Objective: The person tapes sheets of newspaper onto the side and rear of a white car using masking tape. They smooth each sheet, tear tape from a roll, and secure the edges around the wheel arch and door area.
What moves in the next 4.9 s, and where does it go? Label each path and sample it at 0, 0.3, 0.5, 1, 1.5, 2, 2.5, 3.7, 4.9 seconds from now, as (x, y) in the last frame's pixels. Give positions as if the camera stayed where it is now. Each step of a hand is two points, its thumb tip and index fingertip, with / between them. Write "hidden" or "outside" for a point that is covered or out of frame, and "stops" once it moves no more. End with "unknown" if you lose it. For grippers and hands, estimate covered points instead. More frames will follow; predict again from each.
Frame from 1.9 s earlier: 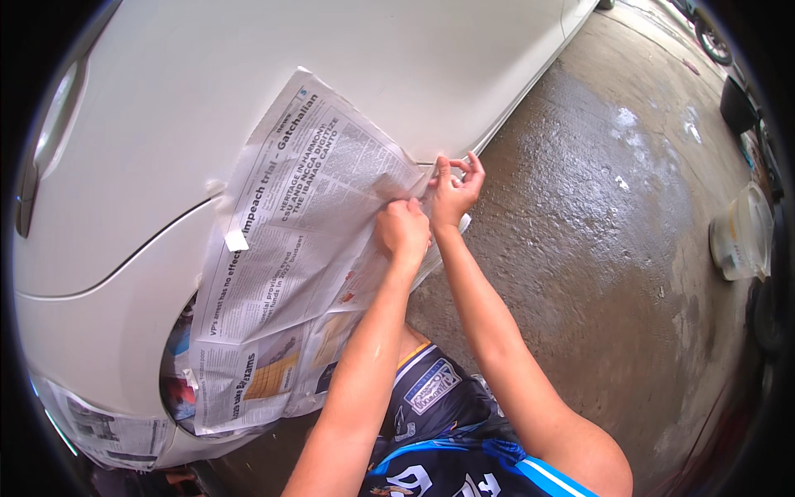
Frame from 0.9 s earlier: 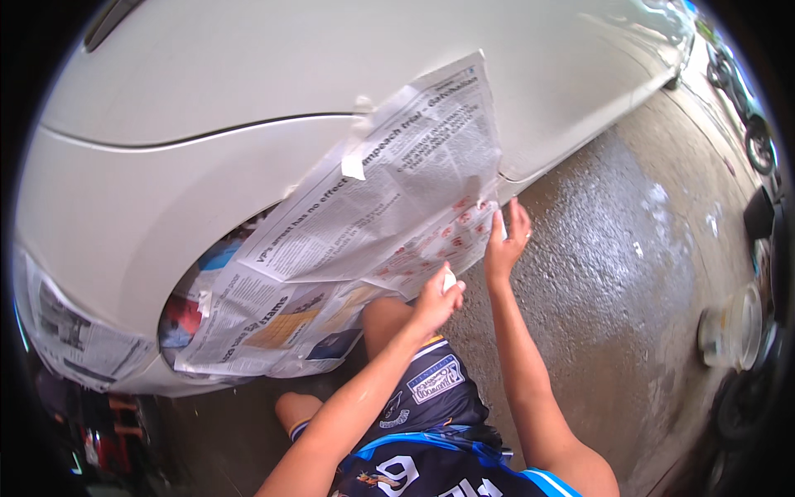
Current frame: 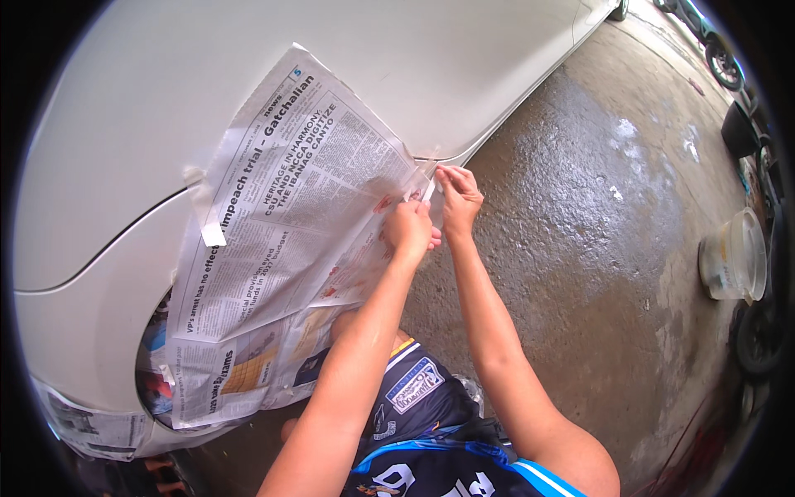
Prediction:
roll of masking tape: (428, 247) (435, 235) (442, 233) (461, 214) (407, 365) (323, 407) (378, 358) hidden hidden
left hand: (428, 200)/(433, 214) (424, 191)/(431, 209) (425, 191)/(435, 208) (430, 200)/(438, 203) (400, 360)/(387, 333) (322, 410)/(314, 393) (381, 363)/(367, 351) (371, 339)/(362, 334) (358, 326)/(359, 332)
right hand: (439, 173)/(441, 167) (444, 162)/(452, 160) (441, 170)/(456, 167) (435, 185)/(457, 167) (415, 234)/(419, 227) (348, 324)/(345, 311) (374, 321)/(366, 312) (370, 321)/(369, 317) (361, 321)/(366, 316)

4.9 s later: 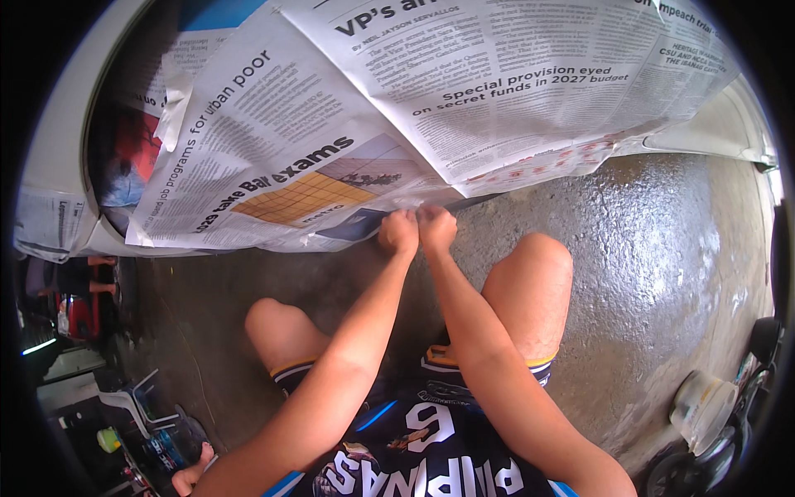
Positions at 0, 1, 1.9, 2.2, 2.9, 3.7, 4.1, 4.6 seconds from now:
left hand: (412, 211)/(407, 217) (393, 272)/(392, 276) unknown
right hand: (418, 207)/(425, 206) (423, 247)/(435, 243) unknown

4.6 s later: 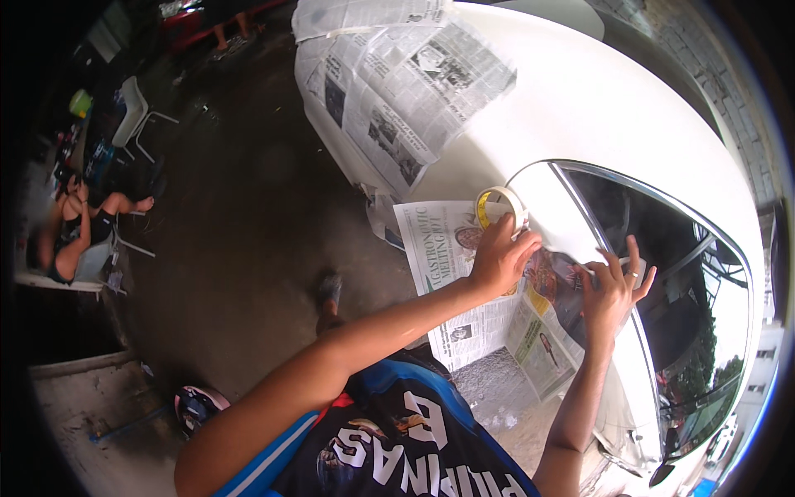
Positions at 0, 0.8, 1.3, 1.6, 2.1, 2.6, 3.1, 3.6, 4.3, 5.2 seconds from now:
roll of masking tape: (501, 210) (404, 218) (478, 126) (474, 120) (418, 256) (438, 262) (440, 270) (443, 276) (423, 270) (406, 242)
newspaper sheet with colorful food photos: (512, 298) (498, 308) (525, 275) (498, 267) (482, 258) (488, 251) (488, 246) (486, 249) (486, 243) (488, 239)
left hand: (531, 250)/(536, 237) (448, 243)/(458, 222) (494, 168)/(503, 167) (498, 165)/(509, 147) (449, 235)/(426, 227) (462, 232)/(442, 234) (465, 237)/(440, 242) (480, 249)/(448, 249) (473, 250)/(425, 242) (447, 228)/(416, 220)
right hand: (584, 271)/(602, 260) (567, 367)/(579, 356) (592, 290)/(603, 285) (480, 230)/(477, 195) (516, 220)/(506, 181) (534, 138)/(542, 117) (528, 110)/(530, 95) (509, 100)/(506, 82) (506, 136)/(505, 114) (527, 143)/(518, 123)

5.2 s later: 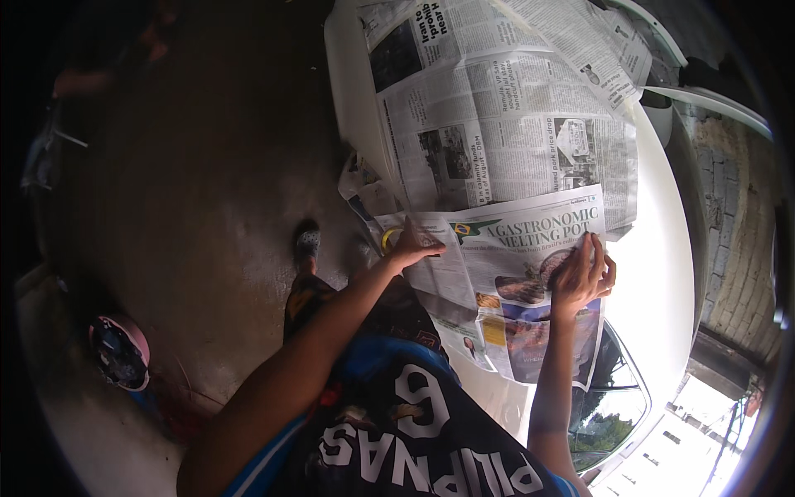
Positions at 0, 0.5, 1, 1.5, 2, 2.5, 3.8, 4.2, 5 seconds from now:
roll of masking tape: (394, 240) (383, 228) (430, 207) (564, 237) (530, 222) (539, 212) (561, 249) (567, 319) (563, 356)
newspaper sheet with colorful food photos: (491, 296) (493, 286) (507, 292) (525, 309) (517, 297) (517, 294) (529, 300) stops
left hand: (446, 251)/(409, 215) (436, 246)/(418, 212) (438, 222)/(418, 176) (558, 264)/(583, 211) (557, 227)/(543, 220) (579, 224)/(560, 220) (570, 263)/(573, 200) (560, 329)/(592, 293) (551, 362)/(586, 346)
right hand: (581, 254)/(587, 236) (580, 236)/(590, 226) (584, 244)/(587, 229) (572, 253)/(581, 241) (583, 238)/(591, 241) (593, 240)/(603, 244) (596, 266)/(613, 265) (568, 324)/(570, 315) (560, 352)/(557, 348)

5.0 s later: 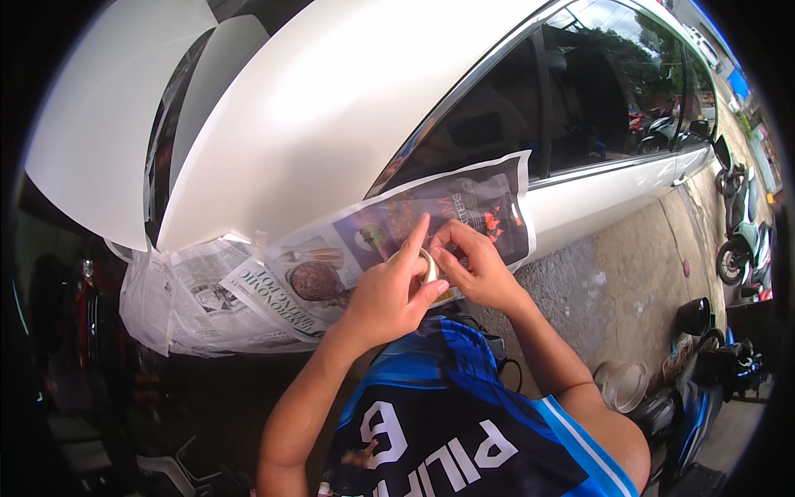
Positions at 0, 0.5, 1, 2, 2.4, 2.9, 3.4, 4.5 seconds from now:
roll of masking tape: (425, 268) (403, 259) (406, 237) (452, 274) (489, 276) (425, 302) (314, 365) (432, 348)
left hand: (434, 284)/(421, 214) (420, 245)/(410, 249) (417, 178)/(411, 197) (453, 275)/(441, 229) (491, 287)/(490, 241) (442, 313)/(429, 261) (316, 366)/(312, 351) (435, 354)/(430, 336)
right hand: (440, 246)/(441, 243) (447, 204)/(454, 203) (454, 164)/(466, 164) (464, 252)/(459, 237) (498, 279)/(495, 272) (449, 290)/(449, 287) (428, 324)/(420, 311) (452, 310)/(441, 305)

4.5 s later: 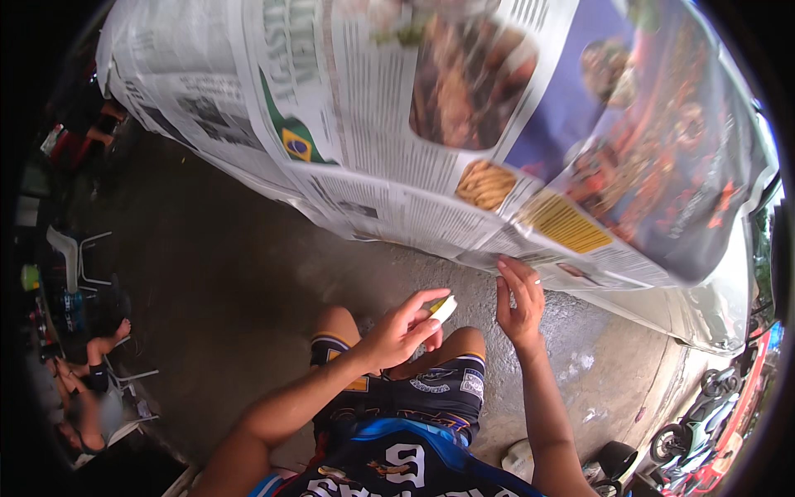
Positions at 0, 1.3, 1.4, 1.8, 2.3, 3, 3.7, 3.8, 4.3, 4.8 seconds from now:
roll of masking tape: (440, 311) (326, 215) (327, 211) (312, 211) (326, 234) (344, 204) (347, 191) (346, 194) (346, 228) (342, 233)
left hand: (439, 323)/(448, 292) (347, 227)/(290, 189) (347, 223)/(294, 180) (341, 229)/(290, 190) (354, 262)/(305, 209) (322, 173)/(334, 176) (323, 161)/(333, 164) (320, 164)/(335, 165) (336, 210)/(340, 206) (337, 208)/(348, 205)
right hand: (501, 279)/(501, 261) (331, 209)/(320, 180) (336, 206)/(328, 184) (326, 191)/(318, 171) (337, 186)/(336, 181) (307, 116)/(318, 108) (316, 156)/(307, 153) (324, 159)/(307, 148) (327, 162)/(308, 141) (328, 171)/(309, 138)

